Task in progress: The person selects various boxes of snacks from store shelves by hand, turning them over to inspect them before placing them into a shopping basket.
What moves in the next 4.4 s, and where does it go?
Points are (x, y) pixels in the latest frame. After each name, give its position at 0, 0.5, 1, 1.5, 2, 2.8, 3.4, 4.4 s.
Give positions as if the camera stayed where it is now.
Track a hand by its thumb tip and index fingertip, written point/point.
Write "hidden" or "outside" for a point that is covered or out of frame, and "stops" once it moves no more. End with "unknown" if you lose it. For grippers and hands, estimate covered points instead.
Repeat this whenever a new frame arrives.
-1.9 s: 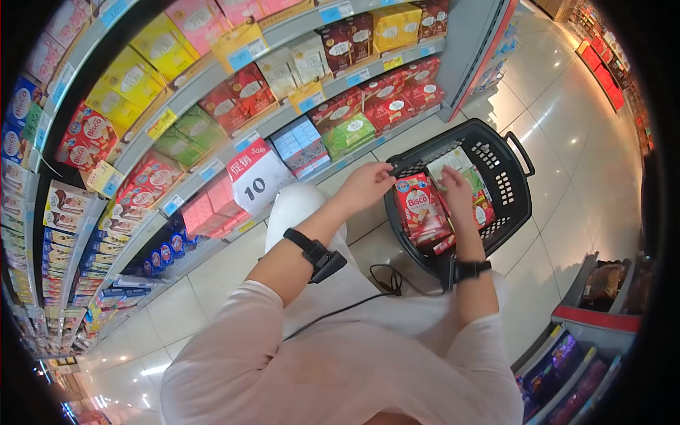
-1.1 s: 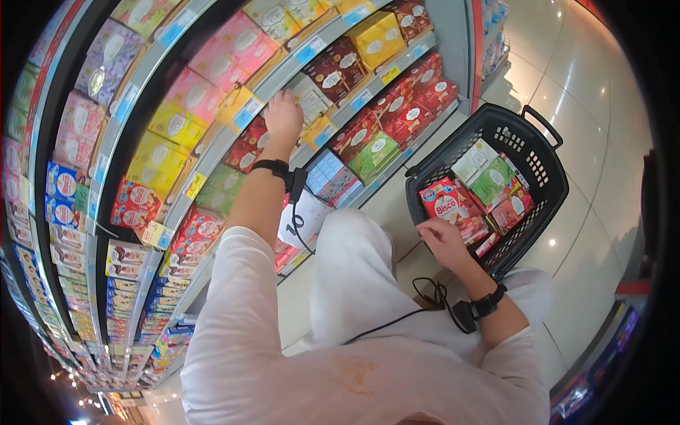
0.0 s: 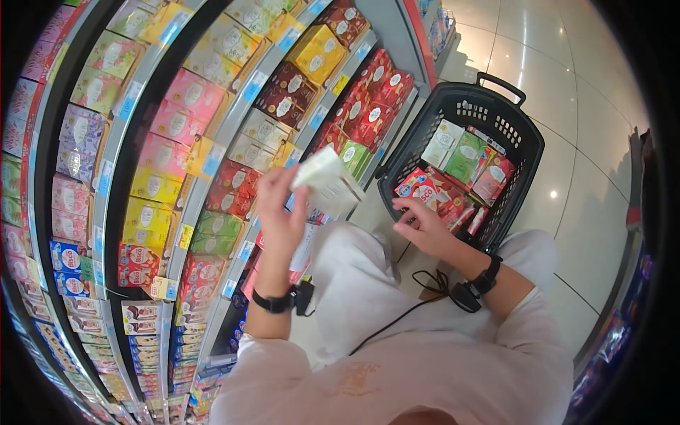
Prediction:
white biscuit stick box: (328, 181) (394, 204) (427, 158) (451, 173) (458, 164) (466, 153) stops
dark brown biscuit stick box: (279, 105) (279, 105) (279, 105) (279, 105) (279, 105) (279, 105) (280, 107) (410, 136)
left hand: (301, 187)/(295, 168) (379, 203)/(374, 172) (419, 127)/(413, 116) (446, 135)/(465, 145) (439, 129)/(431, 136) (420, 125)/(407, 120) (285, 112)/(268, 101) (398, 122)/(389, 104)
right hand: (398, 227)/(394, 208) (406, 250)/(402, 229) (441, 194)/(451, 165) (437, 180)/(441, 145) (477, 140)/(472, 131) (462, 164)/(471, 158) (456, 196)/(462, 171) (452, 154)/(451, 130)

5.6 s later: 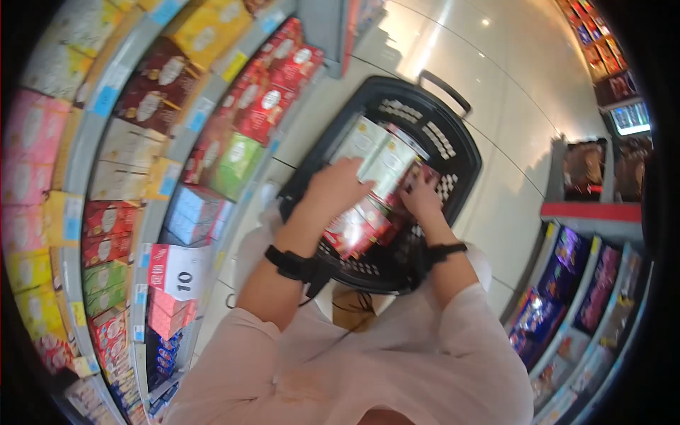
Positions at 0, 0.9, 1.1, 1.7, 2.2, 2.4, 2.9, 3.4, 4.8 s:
dark brown biscuit stick box: (415, 186) (438, 183) stops
yellow biscuit stick box: (202, 37) (202, 37) (202, 37) (205, 35) (203, 36) (219, 14) (357, 143) (397, 130) (364, 142)
left hand: (370, 186)/(358, 166) (287, 126)/(267, 109) (243, 85)/(224, 69) (200, 38)/(183, 18) (195, 28)/(184, 18) (217, 7)/outside (352, 112)/(341, 92) (337, 149)/(320, 128) (343, 154)/(318, 132)
right hand: (401, 191)/(421, 167) (354, 241)/(355, 223) (356, 239)/(357, 222) (351, 226)/(349, 213) (352, 224)/(352, 216) (357, 216)/(357, 209) (387, 170)/(383, 159) (400, 146)/(406, 145) (391, 202)/(395, 180)

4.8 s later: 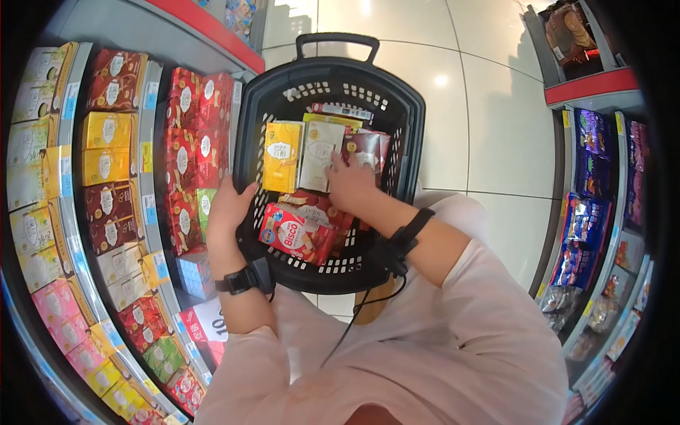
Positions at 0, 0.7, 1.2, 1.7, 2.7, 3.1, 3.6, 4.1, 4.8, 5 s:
yellow biscuit stick box: (105, 166) (105, 166) (112, 158) (107, 131) (308, 173) (354, 168) (354, 181) stops
reddish-brown biscuit stick box: (118, 65) (118, 65) (118, 65) (118, 65) (118, 65) (118, 65) (118, 65) (118, 65) (100, 75) (118, 99)
left hand: (253, 185)/(228, 175) (182, 196)/(157, 187) (101, 151)/(83, 145) (96, 137)/(86, 132) (287, 179)/(274, 156) (303, 199)/(292, 183) (243, 193)/(231, 175) (140, 225)/(135, 219) (153, 215)/(147, 211) (163, 206)/(154, 199)
right hand: (335, 196)/(332, 169) (332, 189)/(335, 155) (294, 210)/(290, 197) (288, 217)/(280, 201) (297, 182)/(300, 130) (340, 155)/(366, 118) (254, 158)/(270, 121) (101, 112)/(101, 80) (90, 100)/(89, 65) (100, 110)/(97, 69)

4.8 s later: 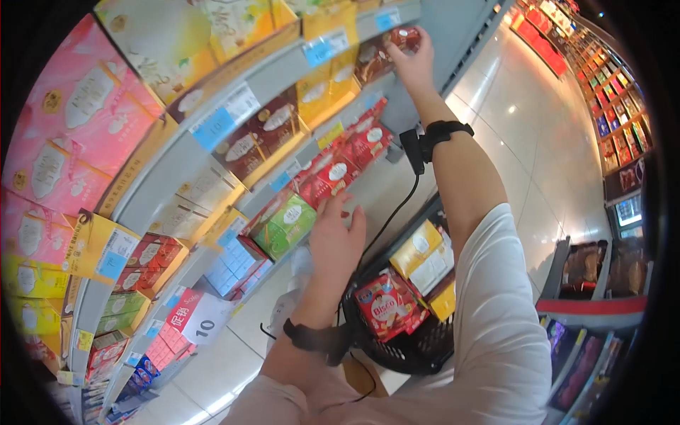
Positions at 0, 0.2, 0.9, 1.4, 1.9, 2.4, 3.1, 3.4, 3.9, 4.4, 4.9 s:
black shopping basket: (409, 289) (409, 289) (409, 289) (409, 289) (409, 289) (425, 279) (452, 260) (463, 242) (475, 257) stops
reddish-brown biscuit stick box: (402, 41) (418, 90) (439, 271) (430, 276) (477, 203) stops
left hand: (360, 209)/(349, 196) (380, 215)/(365, 196) (447, 282)/(447, 267) (454, 281)/(445, 274) (415, 252)/(406, 244) (375, 262)/(357, 248) (389, 293)/(371, 288) (369, 382)/(356, 364) outside (408, 379)/(402, 364) (378, 393)/(353, 382)
right hand: (385, 44)/(415, 27) (425, 86)/(456, 66) (458, 254)/(470, 251) (447, 252)/(458, 256) (461, 182)/(468, 174) (468, 299)/(467, 294) (424, 336)/(430, 327) (446, 285)/(456, 275) unknown

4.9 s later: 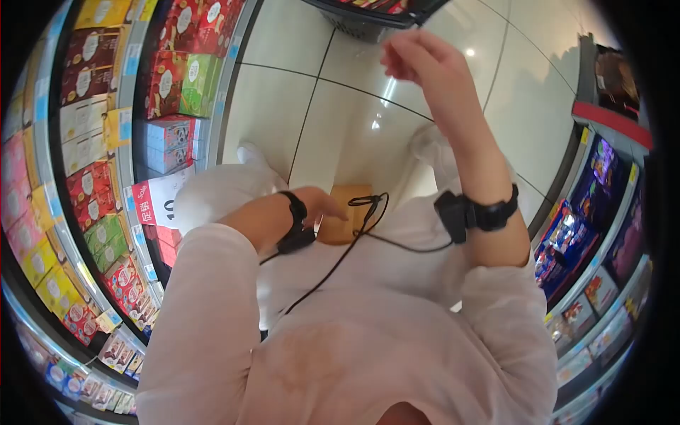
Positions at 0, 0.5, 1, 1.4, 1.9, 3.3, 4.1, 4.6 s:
black shopping basket: (374, 11) (374, 11) outside outside outside outside outside outside
small wooden stool: (347, 212) (351, 190) (357, 115) hidden hidden (323, 78) stops
left hand: (348, 220)/(327, 211) (327, 223)/(336, 217) (336, 133)/(333, 129) (310, 21)/(302, 23) outside unknown
right hand: (400, 42)/(386, 49) (377, 5)/(375, 5) (383, 14)/(390, 3) (388, 29)/(376, 12) (389, 25)/(386, 24) outside outside unknown

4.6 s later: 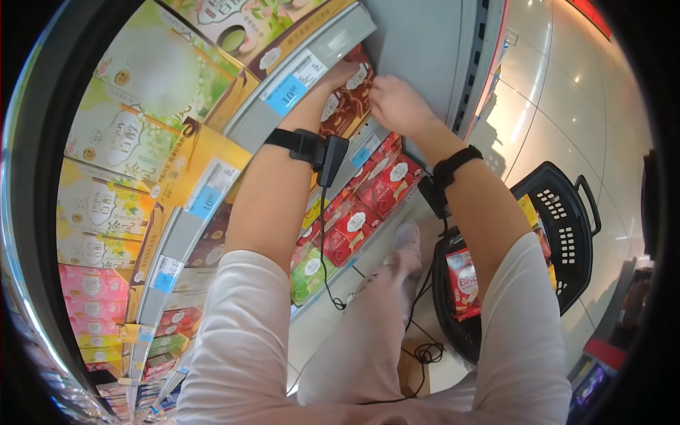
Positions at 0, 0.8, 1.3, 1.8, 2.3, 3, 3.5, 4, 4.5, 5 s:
reddish-brown biscuit stick box: (529, 256) (529, 256) (529, 256) (529, 256) (529, 256) (531, 251) (582, 270) (561, 255) (524, 249) (523, 248)
left hand: (363, 68)/(342, 44) (365, 66)/(338, 54) (369, 67)/(342, 48) (338, 68)/(319, 48) (344, 71)/(322, 45) (335, 73)/(313, 48) (331, 68)/(308, 42) (335, 71)/(307, 49) (321, 70)/(294, 48) (342, 75)/(313, 58)
right hand: (375, 108)/(375, 106) (363, 119)/(370, 118) (431, 186)/(432, 171) (432, 325)/(439, 319) (409, 304)/(417, 301) (514, 253)/(539, 248) (581, 267)/(591, 266) (555, 258)/(570, 249) (532, 260)/(553, 251) (537, 268)/(555, 263)

